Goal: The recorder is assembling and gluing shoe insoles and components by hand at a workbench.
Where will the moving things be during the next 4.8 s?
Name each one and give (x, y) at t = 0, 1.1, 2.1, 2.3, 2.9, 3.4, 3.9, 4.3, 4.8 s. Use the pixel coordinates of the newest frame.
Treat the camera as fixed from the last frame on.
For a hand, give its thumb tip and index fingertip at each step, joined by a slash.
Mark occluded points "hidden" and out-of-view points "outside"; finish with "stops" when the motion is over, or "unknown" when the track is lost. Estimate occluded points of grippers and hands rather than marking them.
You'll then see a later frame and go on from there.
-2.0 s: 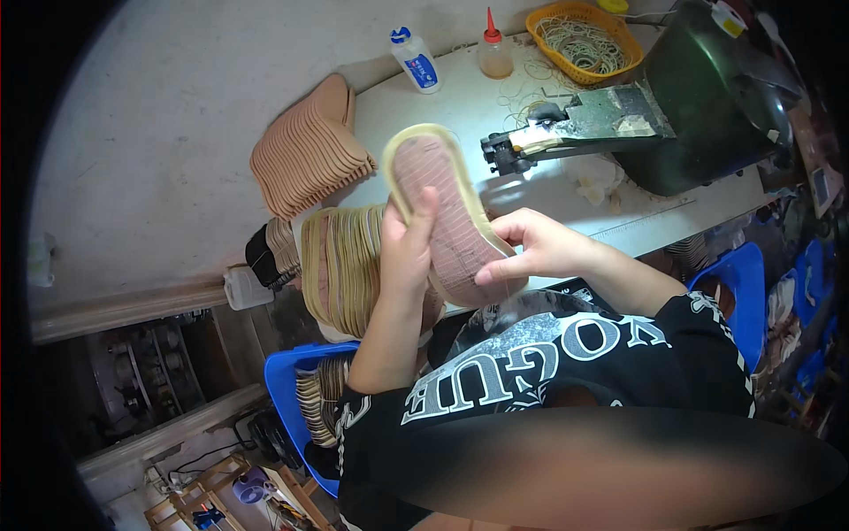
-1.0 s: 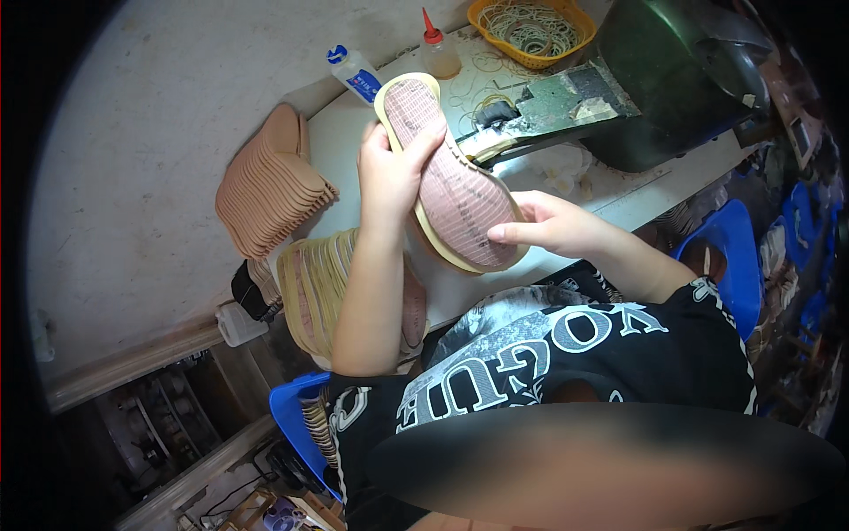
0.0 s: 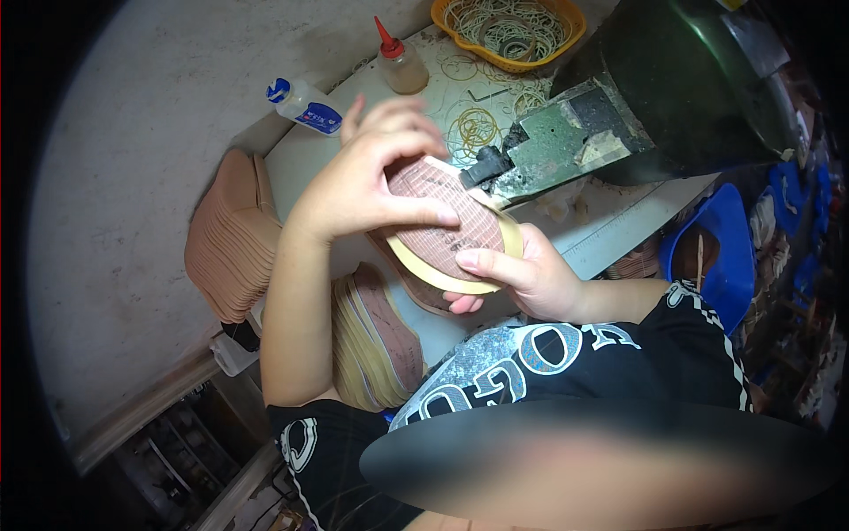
pink insole with tan edging: (435, 212) (425, 269) (475, 237) (470, 230) (438, 188) (442, 222) (417, 213) (420, 254) (419, 215)
left hand: (446, 200)/(432, 147) (436, 208)/(420, 224) (444, 226)/(434, 241) (430, 200)/(419, 226) (432, 194)/(432, 147) (445, 220)/(417, 210) (413, 213)/(399, 205) (423, 263)/(403, 231) (418, 230)/(401, 201)
right hand: (466, 255)/(448, 265) (461, 196)/(443, 217) (526, 314)/(517, 313) (520, 305)/(508, 311) (472, 230)/(458, 251) (491, 218)/(468, 249) (451, 228)/(436, 247) (483, 254)/(478, 248) (456, 263)/(425, 278)

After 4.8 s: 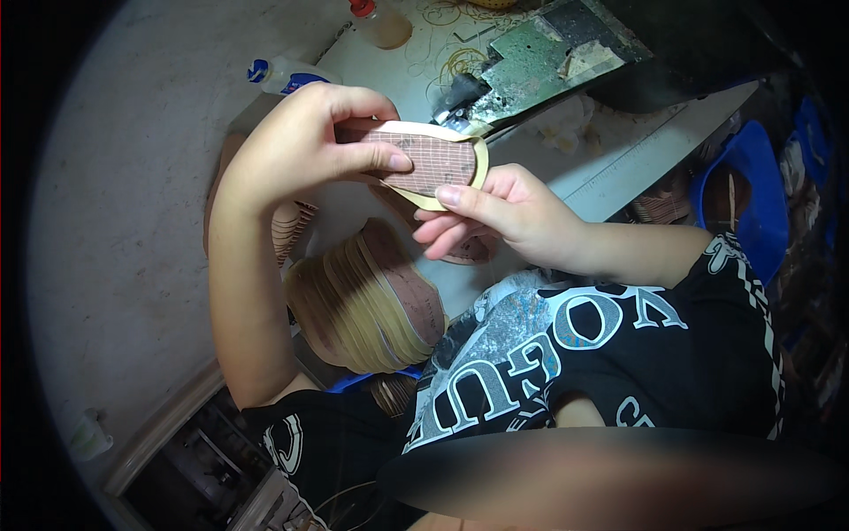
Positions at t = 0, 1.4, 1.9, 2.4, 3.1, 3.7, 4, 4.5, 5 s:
pink insole with tan edging: (405, 157) (405, 234) (492, 222) (459, 169) (421, 208) (445, 197) (459, 215) (452, 233) (453, 224)
left hand: (404, 172)/(387, 146) (429, 162)/(428, 179) (451, 151)/(434, 210) (405, 106)/(381, 169) (447, 233)/(421, 203) (477, 225)/(451, 192) (491, 246)/(462, 209) (479, 273)/(458, 221) (498, 262)/(448, 211)
right hand: (448, 202)/(422, 223) (453, 137)/(434, 175) (477, 177)/(474, 209) (503, 195)/(492, 207) (474, 227)/(477, 193) (479, 213)/(478, 198) (491, 223)/(494, 206) (484, 230)/(481, 223) (481, 228)/(482, 225)

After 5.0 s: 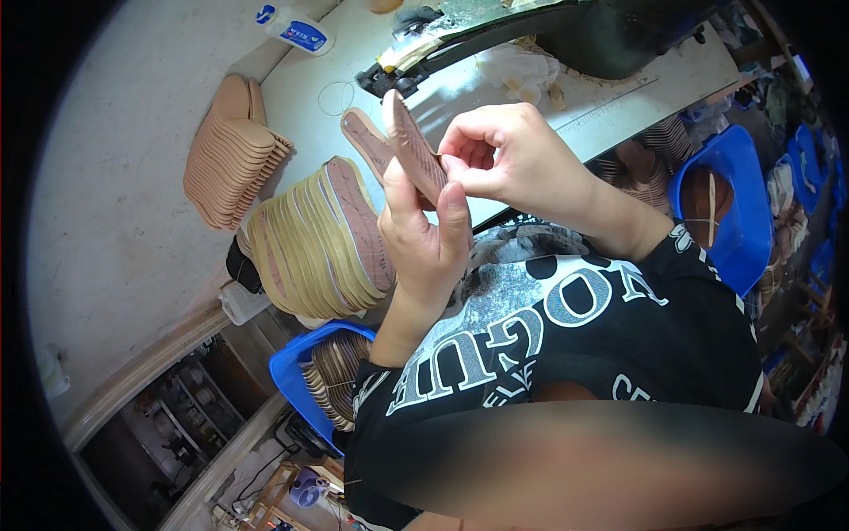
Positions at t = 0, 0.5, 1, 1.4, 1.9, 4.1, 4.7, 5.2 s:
pink insole with tan edging: (419, 157) (417, 188) (414, 187) (403, 185) (388, 186) (374, 159) (431, 145) (429, 98)
left hand: (462, 191)/(416, 145) (422, 173)/(418, 148) (418, 171)/(415, 152) (372, 160)/(391, 151) (357, 166)/(384, 150) (376, 124)/(385, 122) (371, 80)/(360, 93) (378, 43)/(364, 66)
right hand: (448, 167)/(451, 166) (454, 179)/(452, 173) (442, 182)/(445, 159) (458, 140)/(459, 130) (414, 180)/(415, 154) (434, 203)/(429, 179) (479, 170)/(461, 180) (482, 175)/(465, 196)

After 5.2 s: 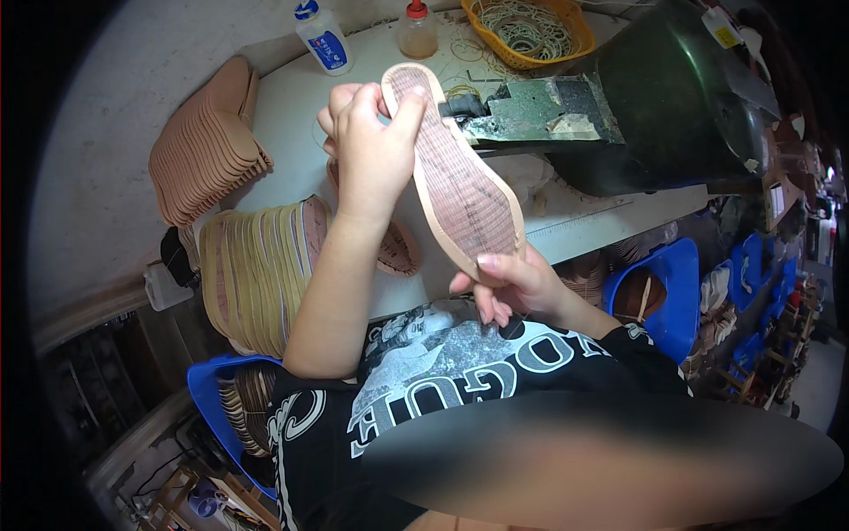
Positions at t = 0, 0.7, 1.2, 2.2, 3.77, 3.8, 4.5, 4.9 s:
pink insole with tan edging: (454, 175) (380, 218) (385, 225) (419, 303) stops
pink insole with tan edging: hidden (324, 251) (336, 255) (380, 229) (361, 179) (363, 178) (364, 179) (406, 194)
left hand: (424, 96)/(394, 109) (326, 285)/(305, 281) (334, 296)/(320, 275) (373, 264)/(376, 227) (325, 151)/(327, 135) (325, 153)/(327, 136) (330, 162)/(324, 143) (383, 185)/(378, 151)
right hand: (482, 265)/(456, 275) (410, 295)/(441, 288) (412, 309)/(412, 287) (429, 155)/(421, 159) (441, 213)/(440, 190) (445, 203)/(446, 187) (459, 177)/(452, 183) (444, 174)/(403, 193)

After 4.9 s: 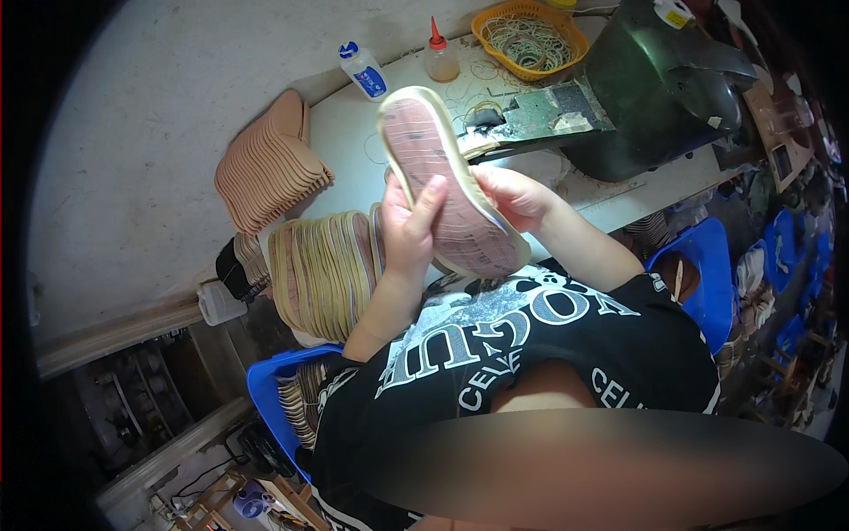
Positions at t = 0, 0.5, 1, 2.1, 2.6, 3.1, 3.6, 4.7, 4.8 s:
pink insole with tan edging: (447, 189) (429, 183) (459, 162) (447, 148) (427, 155) (445, 205) (472, 187) (449, 129) (446, 131)
left hand: (428, 181)/(423, 157) (434, 180)/(417, 157) (445, 122)/(436, 119) (454, 148)/(450, 115) (446, 138)/(426, 140) (454, 145)/(439, 179) (459, 157)/(442, 176) (452, 133)/(453, 98) (453, 133)/(437, 114)
right hand: (474, 171)/(444, 188) (452, 204)/(452, 206) (491, 205)/(474, 198) (462, 168)/(441, 175) (467, 147)/(446, 163) (472, 170)/(462, 179) (479, 180)/(469, 183) (468, 155)/(449, 166) (469, 151)/(448, 165)

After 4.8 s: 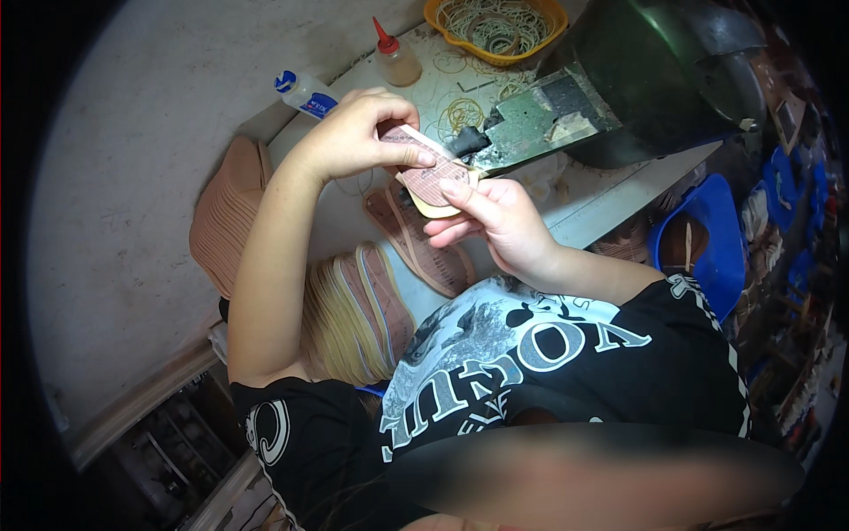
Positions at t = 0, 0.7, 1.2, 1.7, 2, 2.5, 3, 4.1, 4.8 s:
pink insole with tan edging: (419, 162) (389, 222) (437, 268) (435, 268) (491, 237) (463, 198) (420, 272) (418, 263) (415, 267)
left hand: (427, 162)/(405, 138) (423, 179)/(404, 193) (442, 185)/(434, 210) (434, 179)/(426, 207) (437, 171)/(431, 207) (412, 142)/(397, 180) (362, 230)/(406, 216) (413, 249)/(417, 232) (418, 243)/(422, 228)
right hand: (451, 186)/(430, 203) (458, 175)/(440, 198) (451, 171)/(443, 191) (452, 167)/(439, 184) (468, 198)/(461, 210) (506, 199)/(489, 220) (441, 264)/(443, 238) (440, 248)/(455, 233) (437, 250)/(444, 239)

